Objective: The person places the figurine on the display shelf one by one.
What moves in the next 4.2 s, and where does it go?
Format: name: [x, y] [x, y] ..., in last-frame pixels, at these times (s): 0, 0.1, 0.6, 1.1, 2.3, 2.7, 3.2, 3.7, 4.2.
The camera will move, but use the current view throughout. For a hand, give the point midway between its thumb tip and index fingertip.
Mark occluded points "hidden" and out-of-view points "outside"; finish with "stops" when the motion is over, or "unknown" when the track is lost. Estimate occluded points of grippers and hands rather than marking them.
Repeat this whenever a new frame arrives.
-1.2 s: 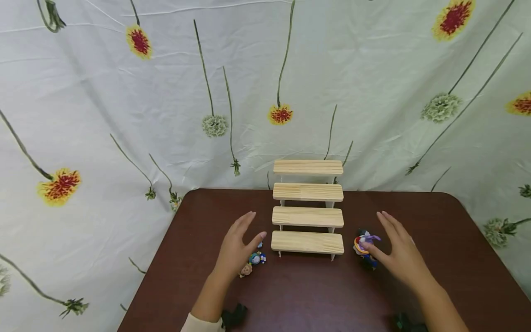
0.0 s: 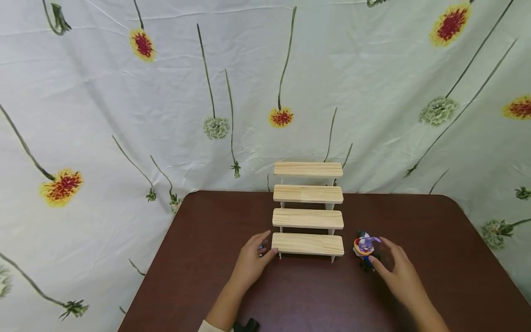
toy person figurine with blue shirt and black hair: [367, 264] [367, 264] [367, 264] [368, 261] [367, 263] [364, 264] [358, 265] [351, 260] [342, 252]
right hand: [363, 246] [363, 248] [360, 253] [361, 254] [360, 256] [357, 257] [349, 256] [343, 251] [332, 245]

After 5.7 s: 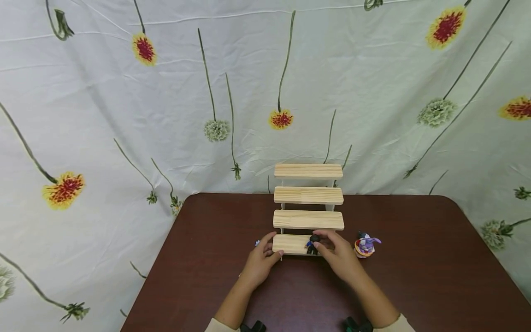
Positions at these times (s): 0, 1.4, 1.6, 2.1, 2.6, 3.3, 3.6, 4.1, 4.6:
right hand: [303, 238] [294, 234] [294, 234] [301, 234] [313, 229] [332, 224] [341, 222] [355, 221] [358, 227]

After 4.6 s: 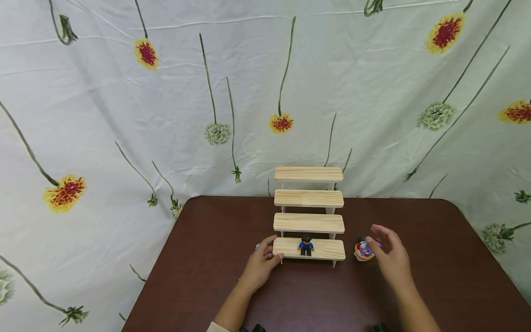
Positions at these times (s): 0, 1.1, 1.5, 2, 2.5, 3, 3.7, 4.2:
purple bunny cupcake figurine: [364, 249] [365, 249] [365, 249] [364, 248] [364, 247] [365, 244] [361, 235] [354, 229]
right hand: [358, 230] [354, 244] [353, 245] [353, 244] [353, 243] [356, 238] [351, 229] [345, 222]

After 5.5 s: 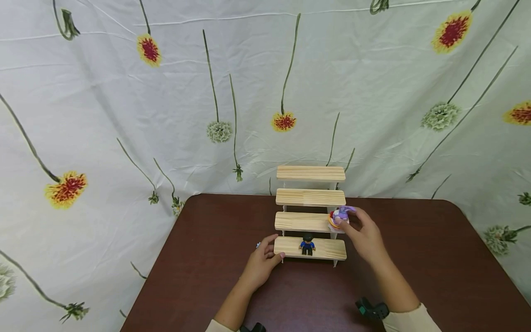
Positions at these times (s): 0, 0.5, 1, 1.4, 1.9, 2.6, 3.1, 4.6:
purple bunny cupcake figurine: [338, 219] [328, 218] [319, 216] [312, 216] stops
right hand: [328, 213] [316, 212] [307, 212] [300, 210] [299, 211] [298, 210] [300, 212] [328, 217]

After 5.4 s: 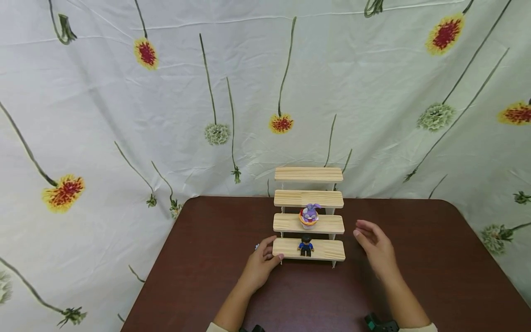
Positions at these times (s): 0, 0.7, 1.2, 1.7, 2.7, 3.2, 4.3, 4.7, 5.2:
right hand: [345, 225] [356, 229] [358, 233] [357, 237] [354, 239] [352, 241] [356, 240] [358, 239] [361, 237]

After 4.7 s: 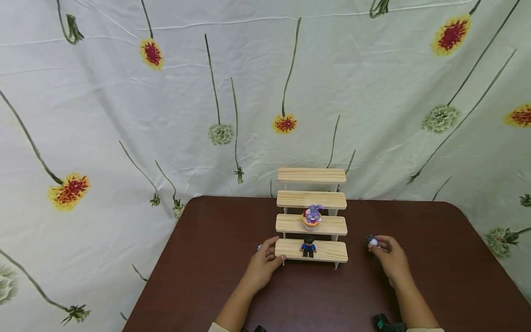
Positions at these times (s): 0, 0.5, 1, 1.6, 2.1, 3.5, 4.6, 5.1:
small gray and white animal figurine: [373, 243] [375, 240] [372, 239] [363, 238] [354, 240] [335, 244] stops
right hand: [361, 240] [364, 239] [361, 234] [352, 232] [343, 236] [323, 243] stops

